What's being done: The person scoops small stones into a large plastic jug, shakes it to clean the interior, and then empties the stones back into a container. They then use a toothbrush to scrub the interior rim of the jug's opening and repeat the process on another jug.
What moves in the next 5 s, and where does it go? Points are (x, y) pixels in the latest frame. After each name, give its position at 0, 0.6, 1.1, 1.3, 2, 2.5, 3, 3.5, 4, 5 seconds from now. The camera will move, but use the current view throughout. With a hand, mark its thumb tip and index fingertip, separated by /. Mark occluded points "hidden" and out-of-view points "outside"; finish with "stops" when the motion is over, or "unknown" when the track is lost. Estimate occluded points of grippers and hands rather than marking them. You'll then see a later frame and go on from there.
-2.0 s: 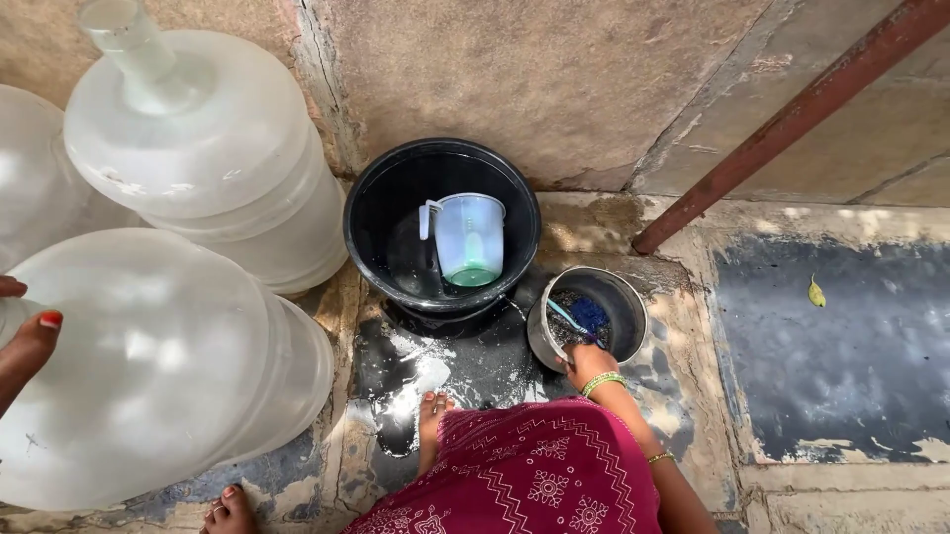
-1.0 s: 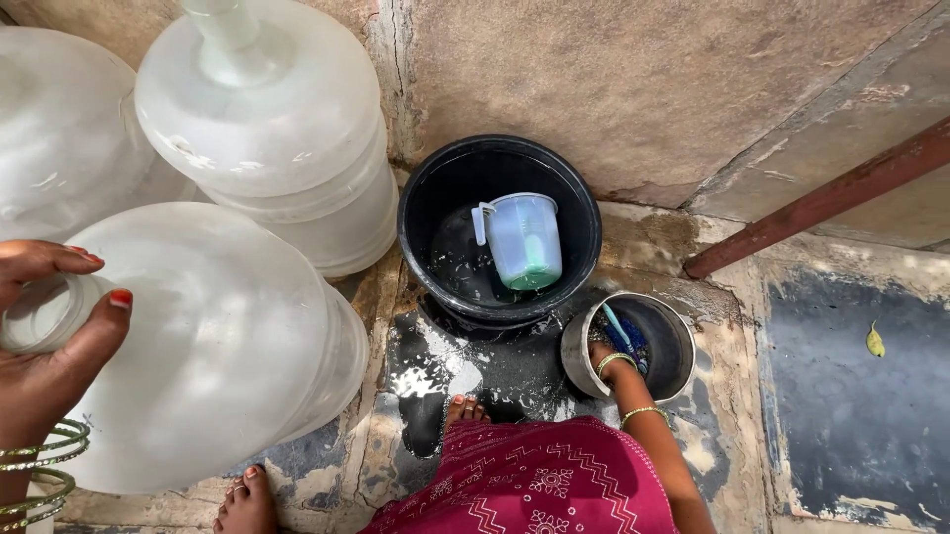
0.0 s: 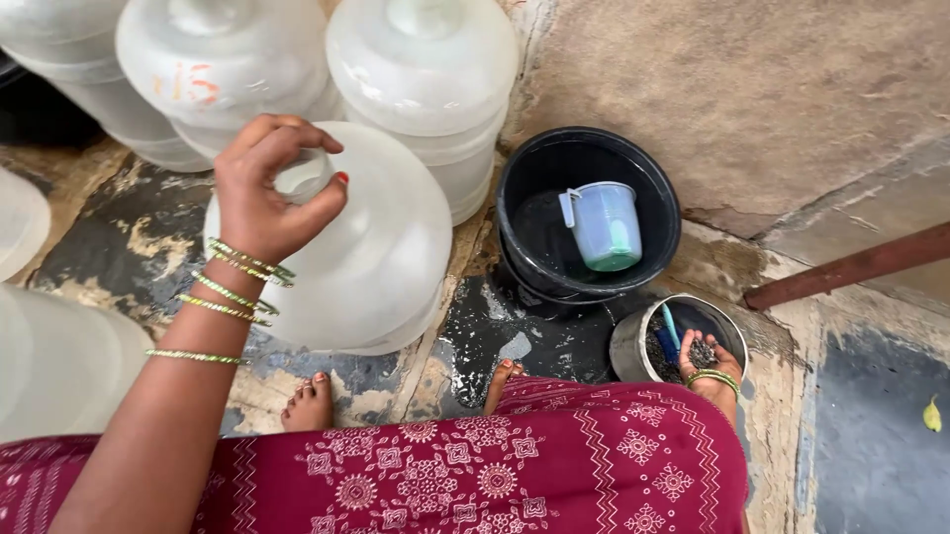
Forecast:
large clear plastic jug: (344, 245) (318, 253) (398, 255) (382, 251) (398, 254) (386, 256) (366, 252) (397, 243) (398, 235) (398, 235)
handful of small dark stones: (702, 353) (844, 278) (592, 187) (555, 147) (447, 100) (395, 126) hidden hidden hidden hidden
left hand: (335, 176)/(328, 147) (332, 156)/(309, 111) (464, 184)/(458, 122) (458, 189)/(456, 107) (454, 185)/(432, 100) (438, 184)/(425, 106) (398, 185)/(399, 126) (425, 178)/(420, 152) (476, 158)/(479, 156) (335, 123)/(341, 113)
right hand: (716, 345)/(713, 336) (873, 259)/(871, 249) (632, 166)/(621, 154) (601, 117)/(573, 108) (474, 21)/(450, 68) (417, 51)/(390, 89) (668, 69)/(639, 91) (631, 348)/(628, 347) (613, 327)/(612, 321) (652, 314)/(641, 318)

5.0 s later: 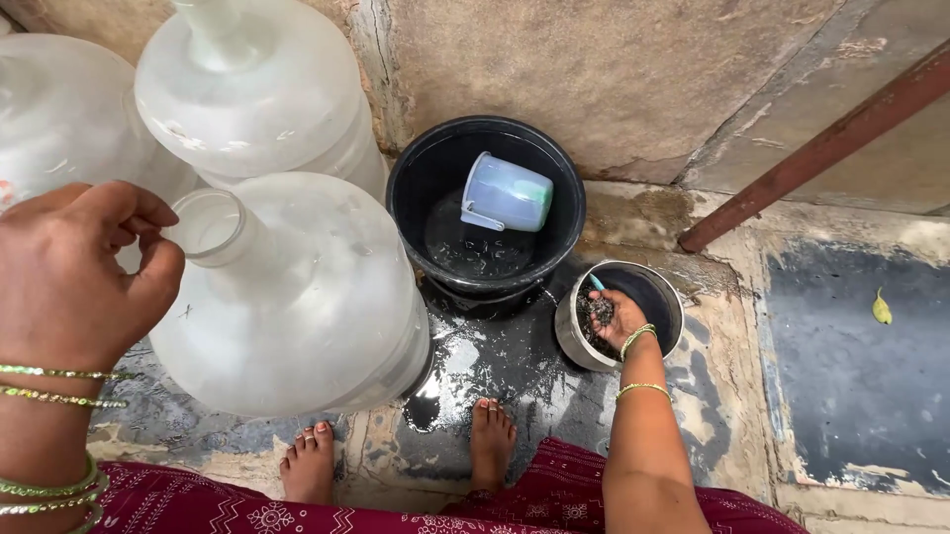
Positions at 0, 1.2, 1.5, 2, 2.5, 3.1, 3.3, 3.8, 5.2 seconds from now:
large clear plastic jug: (294, 297) (294, 297) (294, 297) (294, 297) (279, 319) (284, 329) (274, 318) (257, 347) (375, 217)
handful of small dark stones: (601, 310) (637, 319) (648, 315) (421, 156) (210, 201) hidden hidden hidden hidden
left hand: (150, 235)/(154, 222) (194, 236)/(184, 231) (190, 238)/(175, 231) (143, 158)/(236, 162) (199, 178)/(265, 172) (189, 182)/(277, 196) (218, 202)/(257, 203) (252, 306)/(204, 260) outside/(24, 281)
right hand: (600, 292)/(591, 299) (646, 306)/(641, 297) (661, 308)/(657, 297) (424, 117)/(415, 119) (207, 150)/(187, 159) (325, 116)/(319, 122) (585, 99)/(573, 106) (577, 277)/(596, 280) (803, 176)/(667, 163)

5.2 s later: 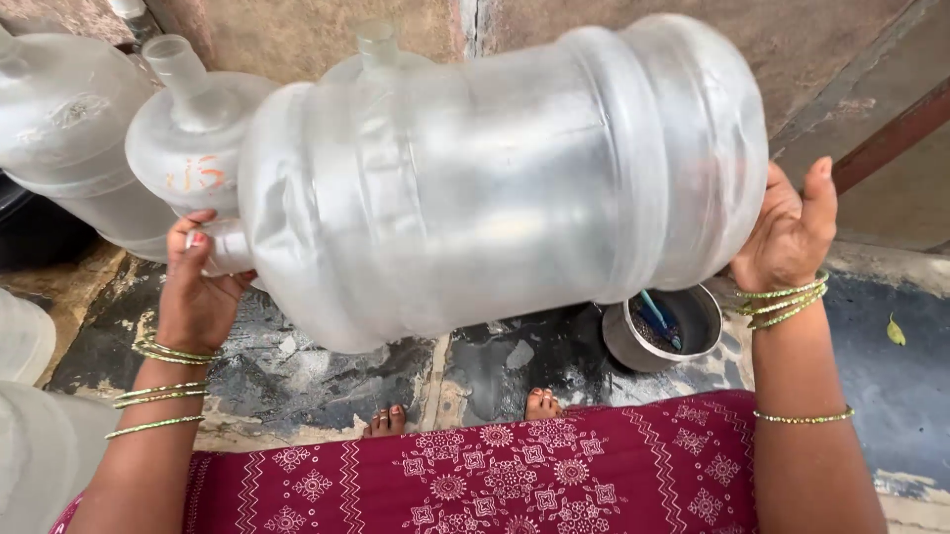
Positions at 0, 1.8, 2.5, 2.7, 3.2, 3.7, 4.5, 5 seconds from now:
large clear plastic jug: (490, 190) (439, 244) (442, 260) (463, 262) (473, 276) (493, 270) (486, 239) (503, 203)
right hand: (836, 166)/(727, 161) (847, 222)/(760, 219) (664, 227)/(650, 228) (666, 226)/(661, 230) (652, 230)/(656, 231) (661, 216)/(671, 219) (657, 192)/(676, 201) (740, 162)/(709, 158)

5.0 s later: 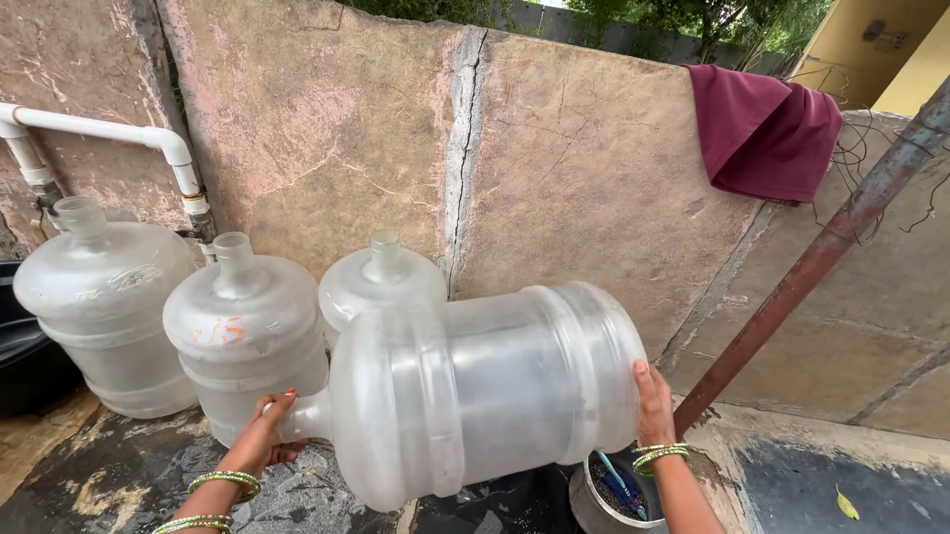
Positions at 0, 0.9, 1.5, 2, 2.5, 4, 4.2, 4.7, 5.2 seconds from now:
large clear plastic jug: (478, 393) (472, 432) (463, 430) (459, 387) (454, 407) (444, 400) (441, 419) (434, 358) (431, 418)
left hand: (290, 394)/(293, 401) (299, 402)/(285, 418) (290, 405)/(277, 425) (240, 377)/(252, 373) (246, 384)/(251, 385) (232, 393)/(247, 362) (239, 398)/(254, 378) (199, 369)/(214, 346) (235, 402)/(231, 387)
right hand: (642, 362)/(625, 358) (597, 378)/(606, 392) (585, 384)/(606, 395) (644, 364)/(619, 374) (625, 367)/(589, 374) (625, 387)/(609, 364) (590, 397)/(590, 391) (667, 389)/(644, 341) (588, 395)/(571, 411)

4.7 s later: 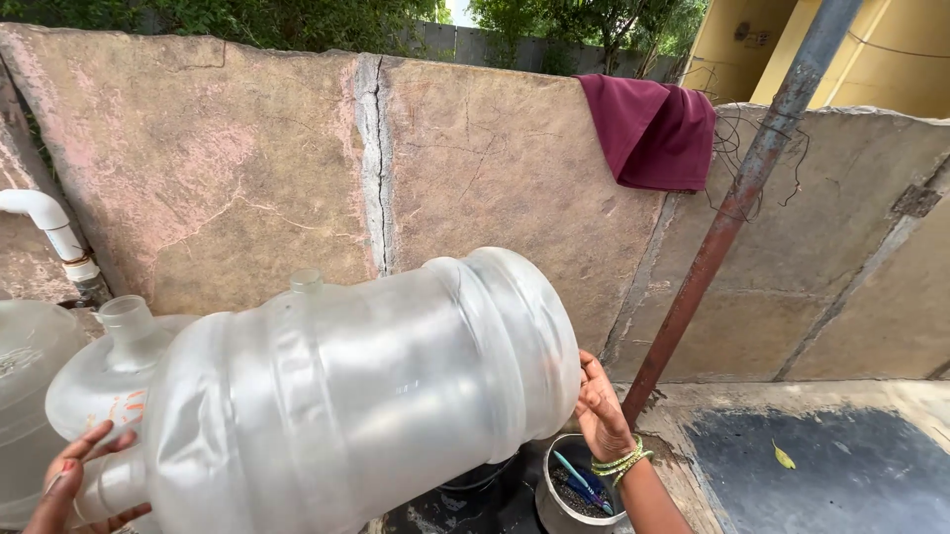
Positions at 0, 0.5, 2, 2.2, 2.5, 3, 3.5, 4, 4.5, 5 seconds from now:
large clear plastic jug: (356, 400) (370, 461) (343, 431) (356, 434) (389, 448) (392, 442) (396, 439) (359, 460) (355, 462) (388, 441)
left hand: (78, 459)/(99, 428) (139, 486)/(134, 468) unknown
right hand: (591, 396)/(570, 348) (526, 409)/(515, 426) (502, 469)/(496, 420) (494, 456)/(503, 389) (499, 427)/(527, 389) (522, 423)/(514, 427) (548, 419)/(542, 424) (517, 448)/(509, 449) (508, 444)/(506, 465) (532, 419)/(535, 423)

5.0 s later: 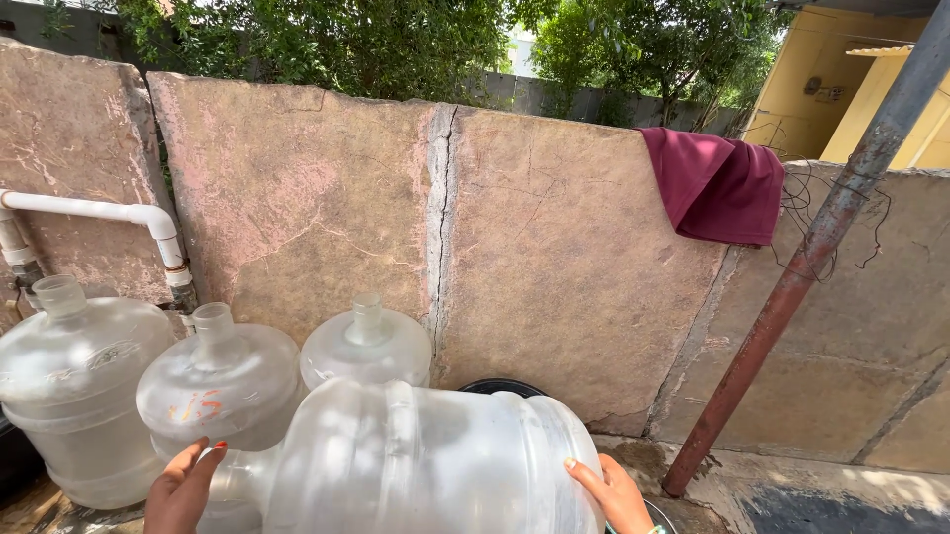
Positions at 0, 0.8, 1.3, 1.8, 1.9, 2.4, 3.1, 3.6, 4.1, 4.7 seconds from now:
large clear plastic jug: (427, 467) (452, 424) (463, 500) (460, 461) (457, 476) (460, 399) (454, 444) (449, 482) (474, 408) (437, 463)
left hand: (217, 450)/(205, 439) (194, 428)/(243, 421) (261, 465)/(254, 525) (249, 448)/(268, 441) (253, 456)/(266, 454) (210, 445)/(214, 414) (226, 447)/(233, 432) (234, 467)/(250, 478) (196, 449)/(187, 403) (199, 450)/(223, 455)
right hand: (573, 461)/(575, 467) (649, 457)/(624, 414) (604, 436)/(594, 451) (619, 435)/(603, 430) (605, 441)/(596, 442) (674, 433)/(635, 401) (641, 424)/(610, 418) (628, 436)/(602, 436) (696, 425)/(637, 390) (639, 440)/(599, 434)

